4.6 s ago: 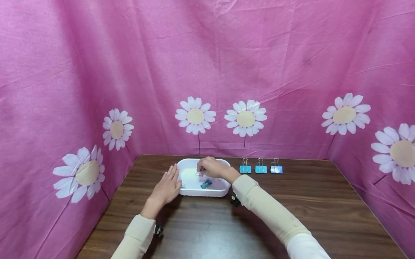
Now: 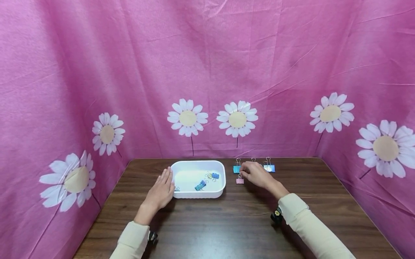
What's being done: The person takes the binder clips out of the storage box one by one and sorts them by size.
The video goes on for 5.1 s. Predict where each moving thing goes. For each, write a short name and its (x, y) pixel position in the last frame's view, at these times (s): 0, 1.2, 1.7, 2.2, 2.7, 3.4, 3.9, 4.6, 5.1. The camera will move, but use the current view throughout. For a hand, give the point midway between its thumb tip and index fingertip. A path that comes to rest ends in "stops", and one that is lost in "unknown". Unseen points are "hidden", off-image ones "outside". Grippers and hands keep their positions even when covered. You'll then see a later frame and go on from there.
medium teal binder clip: (198, 187) (198, 187) (198, 187) (198, 187) (199, 186) (200, 184) (200, 180) (204, 177) (207, 174)
right hand: (244, 174) (210, 175) (202, 181) (200, 186) (204, 189) (203, 190) (202, 183) (206, 177) (211, 173)

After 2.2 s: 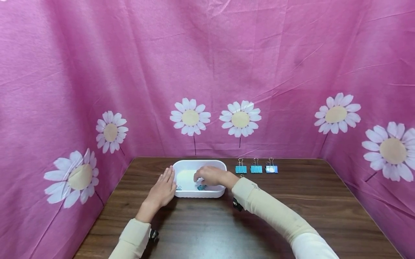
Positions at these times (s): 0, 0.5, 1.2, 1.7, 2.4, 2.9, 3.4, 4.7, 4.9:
medium teal binder clip: (201, 187) (201, 186) (201, 183) (202, 180) (206, 177) (209, 174) (216, 171) (242, 170) (246, 171)
right hand: (201, 185) (206, 189) (205, 189) (204, 183) (208, 177) (213, 173) (221, 169) (249, 169) (254, 170)

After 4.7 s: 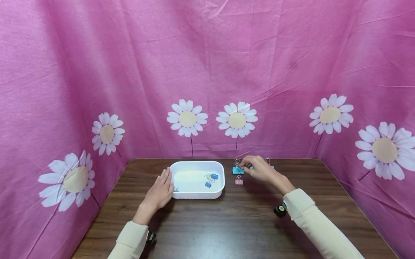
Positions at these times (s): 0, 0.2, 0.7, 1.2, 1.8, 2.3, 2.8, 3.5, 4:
medium teal binder clip: (239, 170) (243, 172) (249, 175) (252, 179) (254, 181) stops
right hand: (246, 169) (251, 170) (257, 174) (260, 179) (261, 180) (262, 182) (256, 172) (223, 167) (216, 174)

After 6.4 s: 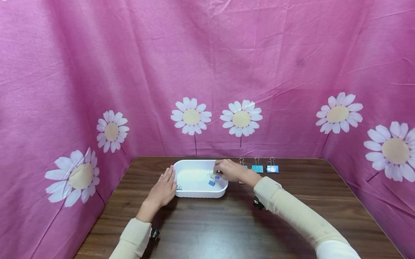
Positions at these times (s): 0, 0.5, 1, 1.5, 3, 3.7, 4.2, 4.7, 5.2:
medium blue binder clip: (217, 177) (221, 173) (230, 170) (239, 169) (267, 173) (274, 176) (274, 180) stops
right hand: (220, 176) (225, 172) (234, 168) (243, 168) (275, 171) (282, 175) (282, 179) (281, 180) (272, 171)

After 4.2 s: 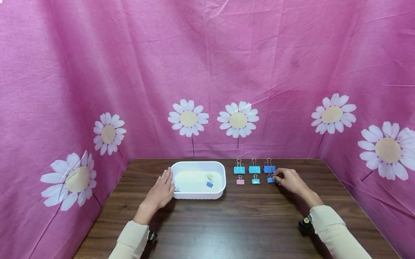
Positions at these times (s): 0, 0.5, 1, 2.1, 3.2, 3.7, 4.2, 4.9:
right hand: (279, 179) (278, 180) (269, 171) (219, 171) (215, 182) (217, 176) (217, 171) (216, 172)

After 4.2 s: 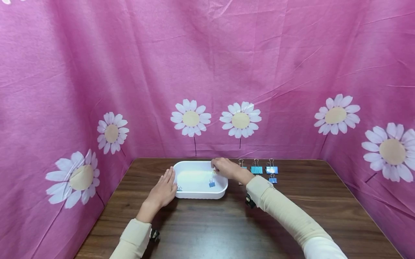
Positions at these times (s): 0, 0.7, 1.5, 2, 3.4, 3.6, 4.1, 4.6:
small yellow binder clip: (215, 172) (215, 171) (226, 166) (234, 167) (243, 189) (243, 193) stops
right hand: (219, 171) (218, 172) (229, 166) (240, 168) (250, 190) (250, 194) (252, 195) (249, 192)

